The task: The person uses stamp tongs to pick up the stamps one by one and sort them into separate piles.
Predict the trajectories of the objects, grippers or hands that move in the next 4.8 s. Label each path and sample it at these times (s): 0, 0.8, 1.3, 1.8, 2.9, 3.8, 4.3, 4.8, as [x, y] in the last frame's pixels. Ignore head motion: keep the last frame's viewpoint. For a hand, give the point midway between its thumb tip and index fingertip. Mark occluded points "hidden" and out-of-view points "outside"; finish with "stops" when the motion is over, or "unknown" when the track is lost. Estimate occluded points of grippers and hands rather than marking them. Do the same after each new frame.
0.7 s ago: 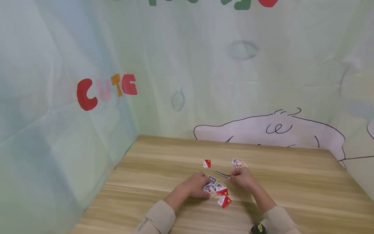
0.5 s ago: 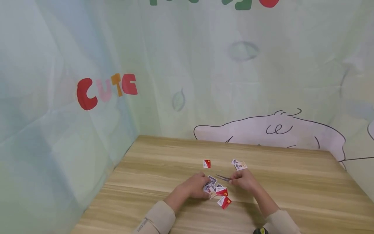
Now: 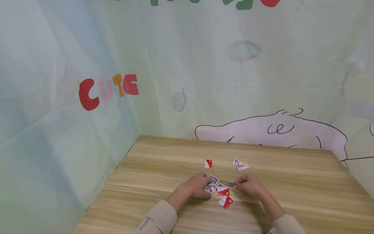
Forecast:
metal stamp tongs: [228, 183] [226, 184] [225, 183] [227, 182] [237, 183] [259, 186] [270, 186] [277, 184]
dark blue stamp with white border: [214, 180] [214, 180] [213, 179] [215, 177] [226, 177] [246, 178] [257, 176] [266, 173]
left hand: [205, 187] [205, 187] [205, 187] [206, 187] [206, 198] [206, 208] [206, 201] [205, 203]
right hand: [227, 185] [224, 185] [223, 185] [225, 183] [237, 186] [258, 188] [268, 188] [276, 186]

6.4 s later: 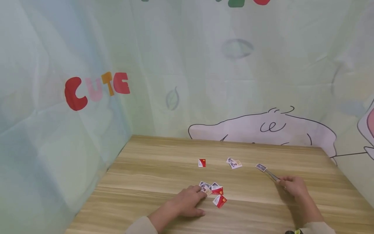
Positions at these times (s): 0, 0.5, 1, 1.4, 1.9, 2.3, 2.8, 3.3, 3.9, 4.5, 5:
metal stamp tongs: [273, 176] [275, 178] [267, 180] [264, 181] [254, 185] [244, 187] [237, 189] [229, 191] [223, 194] [219, 193] [217, 192]
right hand: [271, 179] [272, 182] [265, 183] [262, 186] [253, 189] [244, 190] [235, 192] [227, 192] [222, 194] [217, 193] [216, 193]

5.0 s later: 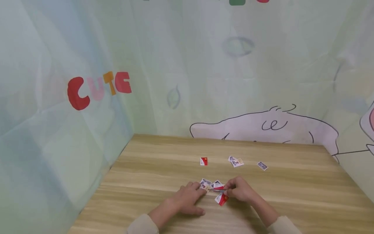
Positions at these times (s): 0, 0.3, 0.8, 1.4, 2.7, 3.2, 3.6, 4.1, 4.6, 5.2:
metal stamp tongs: [219, 190] [219, 191] [222, 192] [232, 189] [246, 181] [250, 177] [251, 175] [250, 172] [249, 172] [251, 174]
beige illustrated stamp: [205, 186] [205, 186] [207, 186] [217, 182] [232, 172] [236, 169] [239, 166] stops
right hand: [217, 191] [218, 191] [221, 192] [230, 191] [244, 183] [248, 180] [250, 177] [248, 175] [248, 175] [249, 178]

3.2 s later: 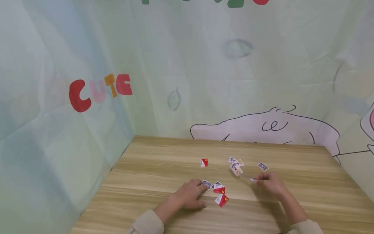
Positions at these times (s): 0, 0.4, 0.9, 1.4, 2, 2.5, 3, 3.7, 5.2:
metal stamp tongs: [250, 178] [252, 176] [250, 173] [250, 173] [251, 175] [245, 177] [234, 182] [225, 185] [218, 185]
right hand: [248, 181] [250, 178] [249, 176] [248, 175] [250, 179] [244, 180] [233, 183] [223, 187] [217, 186]

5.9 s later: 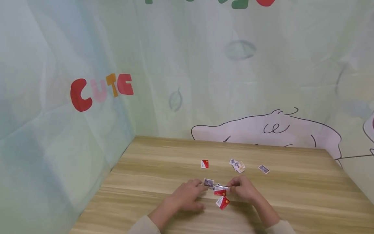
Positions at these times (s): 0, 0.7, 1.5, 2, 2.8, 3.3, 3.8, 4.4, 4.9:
metal stamp tongs: [222, 187] [232, 186] [248, 185] [255, 185] [265, 184] [273, 183] [279, 181] [279, 179] [277, 178]
dark blue stamp with white border: [209, 183] [219, 181] [234, 178] [241, 178] [253, 175] [261, 174] [267, 171] stops
left hand: [199, 196] [202, 197] [211, 201] [213, 204] stops
right hand: [221, 188] [231, 188] [246, 187] [253, 187] [263, 186] [272, 185] [277, 183] stops

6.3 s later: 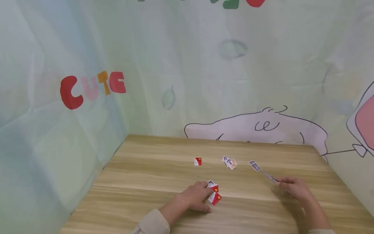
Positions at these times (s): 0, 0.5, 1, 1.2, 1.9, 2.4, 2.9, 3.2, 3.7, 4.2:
metal stamp tongs: [270, 177] [257, 180] [246, 186] [242, 186] [233, 190] [228, 189] [227, 186] [227, 188] stops
right hand: [268, 182] [255, 183] [244, 187] [241, 187] [232, 190] [227, 189] stops

